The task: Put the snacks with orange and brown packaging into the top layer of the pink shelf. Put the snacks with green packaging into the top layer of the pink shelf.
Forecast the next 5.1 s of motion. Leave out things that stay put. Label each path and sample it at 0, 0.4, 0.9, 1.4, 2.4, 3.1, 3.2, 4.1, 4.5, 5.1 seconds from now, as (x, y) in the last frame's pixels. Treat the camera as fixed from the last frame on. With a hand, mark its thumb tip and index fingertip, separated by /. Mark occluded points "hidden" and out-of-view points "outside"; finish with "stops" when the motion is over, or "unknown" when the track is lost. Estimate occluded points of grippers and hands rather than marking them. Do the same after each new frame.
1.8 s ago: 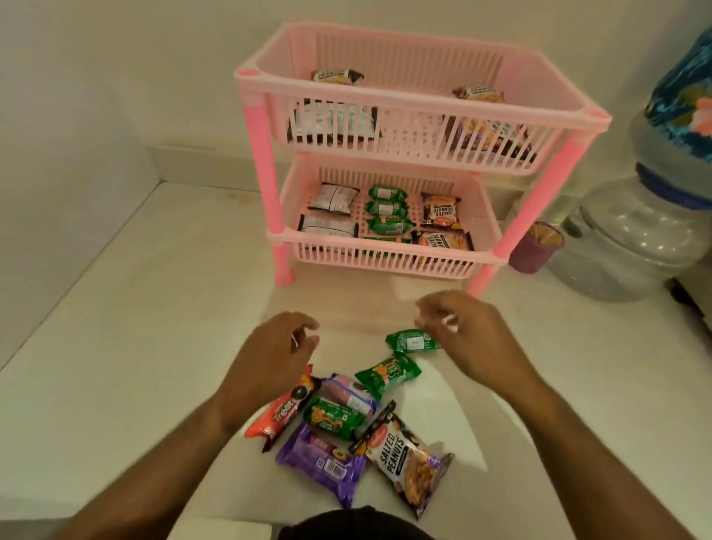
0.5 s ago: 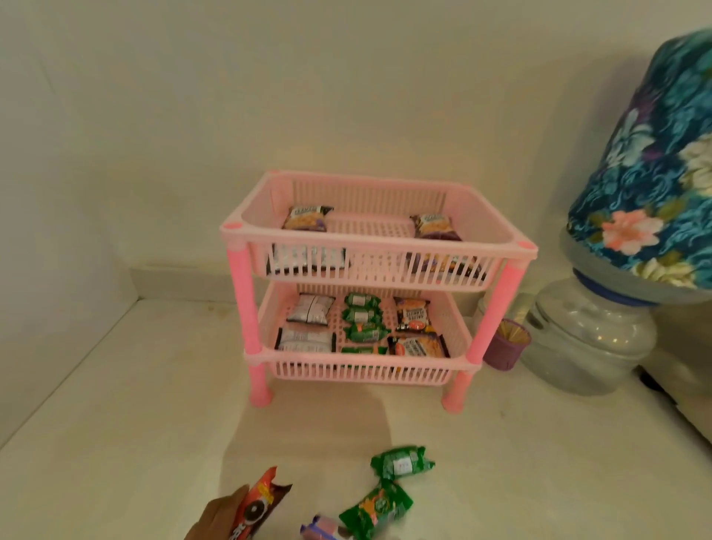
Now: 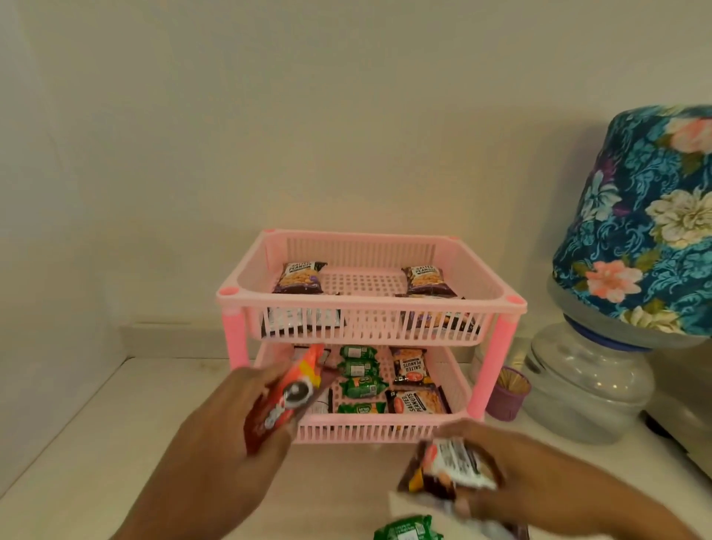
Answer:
orange and brown biscuit packet: (288, 399) (337, 236) (341, 264) (338, 280) (345, 278) stops
brown salted peanuts packet: (456, 477) (416, 243) (386, 260) (379, 272) (379, 280) stops
green biscuit packet: (407, 530) (407, 530) (407, 530) (407, 530) (407, 530) (407, 530) (407, 530) outside (454, 442) (400, 227)
green biscuit packet: outside outside outside outside outside outside outside outside (415, 463) (379, 273)
left hand: (303, 440)/(302, 375) (337, 237)/(330, 227) (352, 260)/(345, 263) (354, 269)/(340, 268) (340, 268)/(338, 259) (377, 393)/(373, 386) (388, 462)/(382, 458) outside (416, 474)/(412, 431) (382, 282)/(378, 263)
right hand: (459, 509)/(435, 445) (406, 242)/(407, 232) (373, 258)/(381, 259) (364, 263)/(377, 264) (375, 263)/(366, 243) (409, 394)/(405, 390) (405, 446)/(399, 441) outside (456, 460)/(444, 436) (401, 236)/(401, 229)

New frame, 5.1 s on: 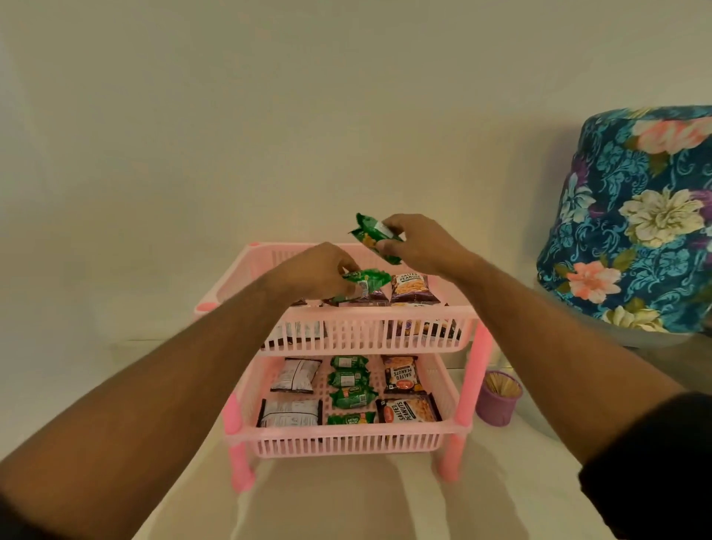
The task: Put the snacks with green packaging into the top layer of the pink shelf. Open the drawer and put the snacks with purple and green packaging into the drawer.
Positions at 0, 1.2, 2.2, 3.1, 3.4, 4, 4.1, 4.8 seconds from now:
green biscuit packet: (378, 237) (374, 332) (366, 318) stops
green biscuit packet: (360, 283) (342, 332) (339, 317) stops
left hand: (360, 292)/(358, 273) (346, 294)/(341, 293) (372, 488)/(380, 486) outside outside outside outside outside
right hand: (378, 246)/(379, 239) (365, 301)/(360, 288) (444, 497)/(439, 479) outside outside outside outside outside

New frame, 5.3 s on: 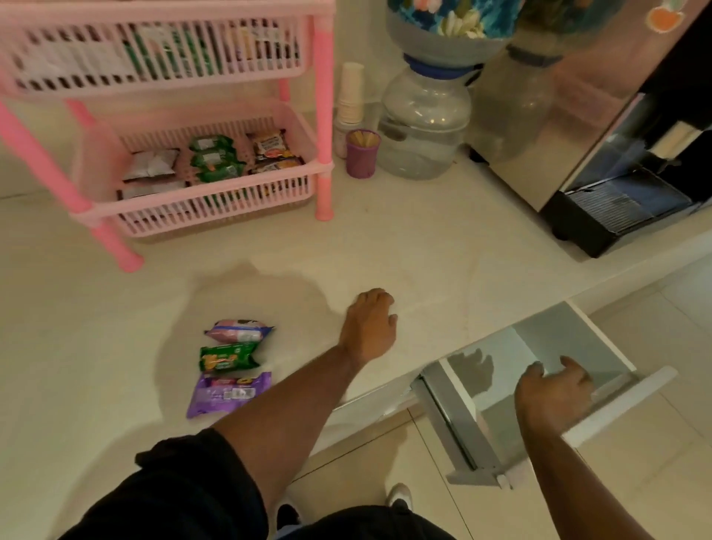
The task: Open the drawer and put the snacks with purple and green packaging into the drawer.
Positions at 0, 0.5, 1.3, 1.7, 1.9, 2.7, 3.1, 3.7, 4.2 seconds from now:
pink and purple snack packet: (238, 331) (238, 331) (255, 326) (299, 305) (319, 303) (474, 311) (517, 346) (492, 387) (491, 411)
purple biscuit packet: (228, 394) (228, 394) (233, 395) (291, 369) (330, 352) (504, 332) (547, 349) (527, 382) (514, 388)
left hand: (392, 315)/(390, 301) (288, 315)/(284, 295) (257, 319)/(256, 306) (294, 304)/(296, 296) (318, 306)/(317, 295) (480, 321)/(469, 305) (524, 361)/(510, 337) (494, 394)/(477, 381) (491, 411)/(475, 398)
right hand: (538, 366)/(565, 363) (354, 322)/(355, 309) (239, 405)/(242, 373) (308, 372)/(308, 346) (348, 358)/(349, 334) (515, 338)/(515, 321) (554, 358)/(551, 343) (538, 378)/(528, 364) (521, 380)/(509, 364)

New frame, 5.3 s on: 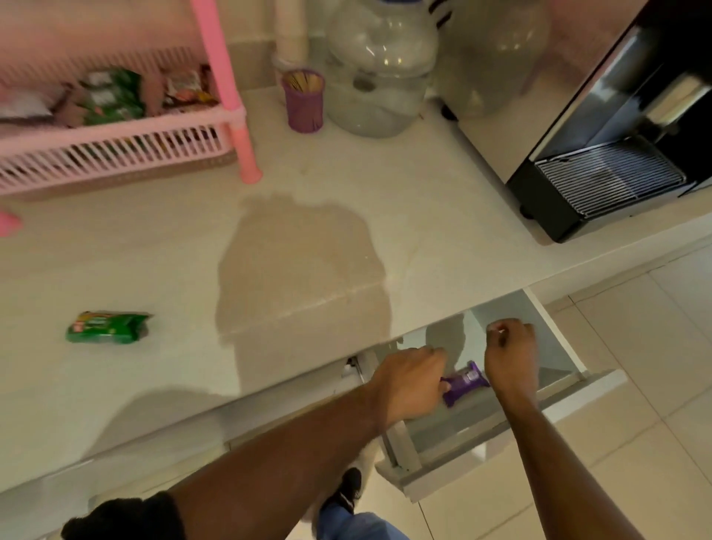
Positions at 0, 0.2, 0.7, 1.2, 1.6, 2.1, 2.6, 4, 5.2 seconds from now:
green biscuit packet: (108, 327) (108, 327) (108, 327) (100, 328) (164, 311) (329, 338) (419, 389) (436, 377) hidden
white drawer: (478, 384) (478, 384) (478, 384) (478, 384) (478, 384) (478, 384) (478, 384) (478, 384) (442, 334)
left hand: (440, 375)/(433, 360) (394, 353)/(391, 338) (199, 322)/(182, 283) (124, 341)/(142, 303) (188, 318)/(183, 288) (352, 352)/(346, 308) (425, 403)/(427, 384) (429, 380)/(433, 363) (220, 311)/(226, 300)
right hand: (492, 328)/(487, 327) (446, 317)/(447, 312) (290, 314)/(300, 297) (271, 312)/(285, 298) (273, 313)/(286, 297) (373, 347)/(396, 328) (474, 408)/(499, 389) (490, 410)/(528, 402) (400, 311)/(447, 317)

